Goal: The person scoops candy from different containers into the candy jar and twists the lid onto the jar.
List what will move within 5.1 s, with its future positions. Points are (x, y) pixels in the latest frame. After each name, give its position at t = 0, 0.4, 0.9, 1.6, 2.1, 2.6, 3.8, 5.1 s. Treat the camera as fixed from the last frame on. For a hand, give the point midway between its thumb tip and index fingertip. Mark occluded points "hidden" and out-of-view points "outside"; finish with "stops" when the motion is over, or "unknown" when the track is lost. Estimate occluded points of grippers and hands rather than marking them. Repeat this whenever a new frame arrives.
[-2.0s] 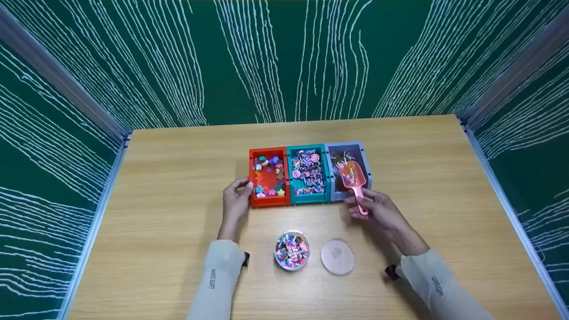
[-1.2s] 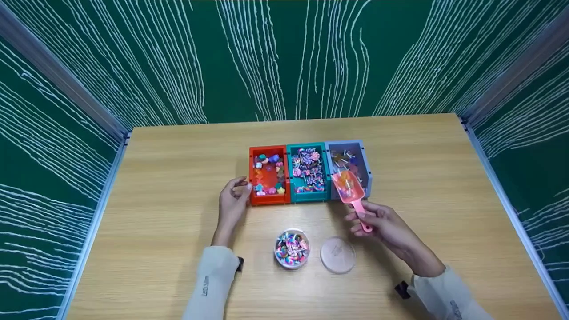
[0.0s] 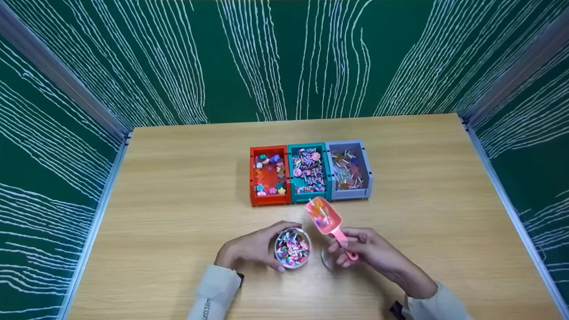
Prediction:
pink plastic scoop: (327, 221) (321, 232) (314, 246) (312, 249) (313, 249) (312, 248) (316, 244) (362, 192)
left hand: (306, 243) (306, 245) (305, 244) (305, 244) (306, 244) (306, 245) (305, 244) (262, 186)
right hand: (345, 237) (341, 248) (338, 264) (341, 263) (344, 264) (338, 265) (342, 257) (379, 205)

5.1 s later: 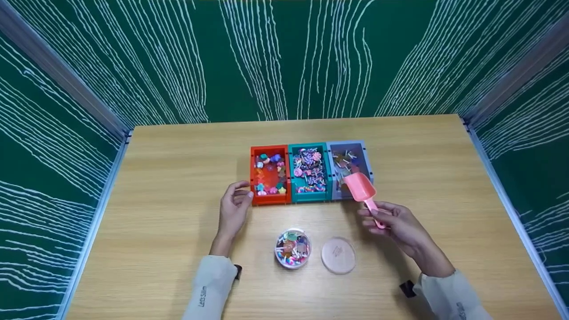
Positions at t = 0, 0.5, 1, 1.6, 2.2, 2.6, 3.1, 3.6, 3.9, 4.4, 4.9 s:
pink plastic scoop: (363, 192) (361, 189) (356, 188) (354, 190) (352, 185) (351, 184) stops
right hand: (380, 206) (377, 202) (375, 201) (371, 196) (367, 188) stops

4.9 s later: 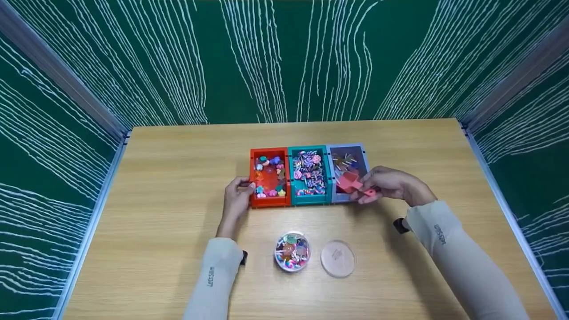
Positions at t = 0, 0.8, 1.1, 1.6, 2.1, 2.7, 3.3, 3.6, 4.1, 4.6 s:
right hand: (367, 189) (357, 187) (355, 187) (355, 188) (355, 188) (356, 185) (359, 182) (358, 181) (359, 183) (365, 189)

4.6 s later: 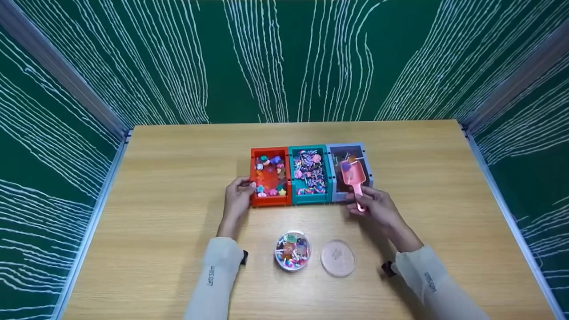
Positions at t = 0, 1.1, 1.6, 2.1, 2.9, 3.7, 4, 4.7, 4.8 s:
pink plastic scoop: (355, 178) (354, 193) (346, 205) (336, 215) (319, 244) (316, 254) (316, 254) (318, 248) (319, 247)
left hand: (265, 179) (263, 188) (291, 222) (304, 242) (304, 246) stops
right hand: (366, 189) (368, 207) (361, 220) (353, 231) (344, 261) (346, 267) stops

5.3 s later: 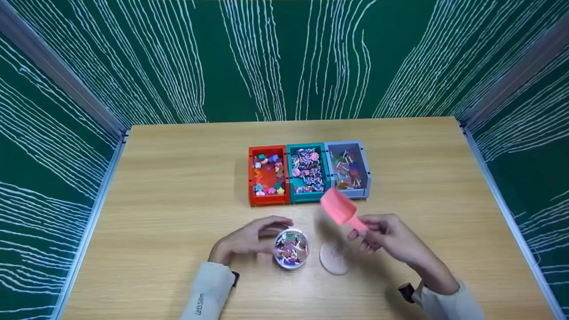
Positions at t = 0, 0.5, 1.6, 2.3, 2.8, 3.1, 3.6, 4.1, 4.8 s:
pink plastic scoop: (342, 211) (361, 193) (350, 186) (349, 184) (345, 180) (344, 178) (343, 174) stops
left hand: (297, 232) (265, 189) (262, 177) stops
right hand: (367, 226) (379, 207) (365, 195) (364, 189) (359, 181) stops

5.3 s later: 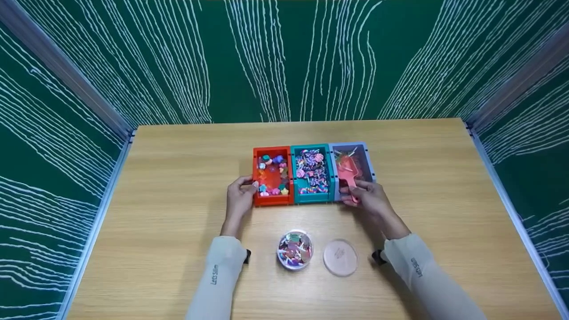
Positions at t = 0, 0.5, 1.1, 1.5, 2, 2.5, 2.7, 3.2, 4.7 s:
pink plastic scoop: (349, 172) (349, 172) (348, 170) (349, 170) (356, 172) (360, 178) (360, 182) (354, 193) (321, 246)
left hand: (267, 179) (267, 179) (267, 179) (266, 179) (267, 178) (266, 178) (266, 178) (268, 185) (309, 247)
right hand: (362, 182) (362, 180) (362, 179) (364, 181) (370, 184) (375, 192) (375, 196) (371, 209) (346, 262)

